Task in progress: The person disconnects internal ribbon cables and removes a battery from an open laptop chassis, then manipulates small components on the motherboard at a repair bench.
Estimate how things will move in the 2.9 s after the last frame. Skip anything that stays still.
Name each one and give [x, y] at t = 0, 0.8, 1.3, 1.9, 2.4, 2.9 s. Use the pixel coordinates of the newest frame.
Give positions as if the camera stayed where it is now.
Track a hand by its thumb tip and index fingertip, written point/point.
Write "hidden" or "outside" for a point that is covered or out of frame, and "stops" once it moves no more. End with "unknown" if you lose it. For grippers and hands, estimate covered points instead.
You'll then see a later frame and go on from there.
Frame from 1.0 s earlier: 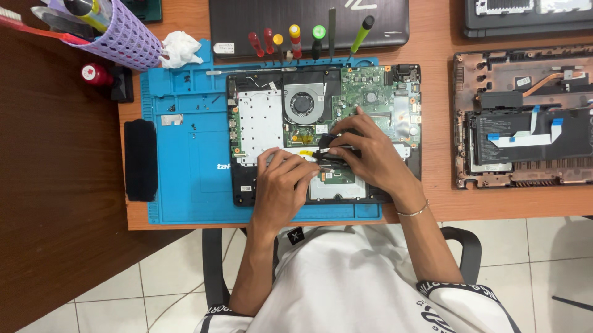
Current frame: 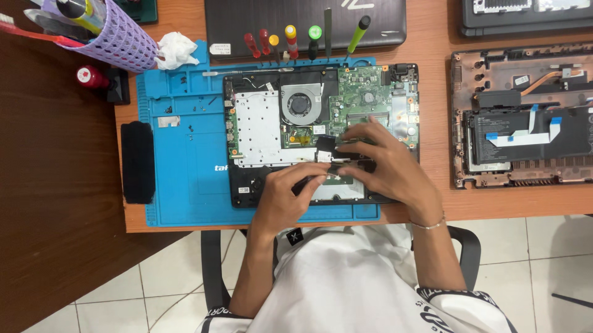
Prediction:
thin black laptop cable with yellow tape: [333, 168] [342, 161] [349, 163] stops
left hand: [322, 178]/[325, 168] [329, 171]/[333, 165] [329, 172]/[334, 166] [330, 172]/[335, 166] [324, 164]/[330, 161] [348, 185]/[340, 182]
right hand: [342, 174]/[340, 152] [350, 160]/[351, 154] [367, 171]/[362, 159] [364, 162]/[366, 156] [364, 159]/[366, 155] [372, 167]/[370, 154]

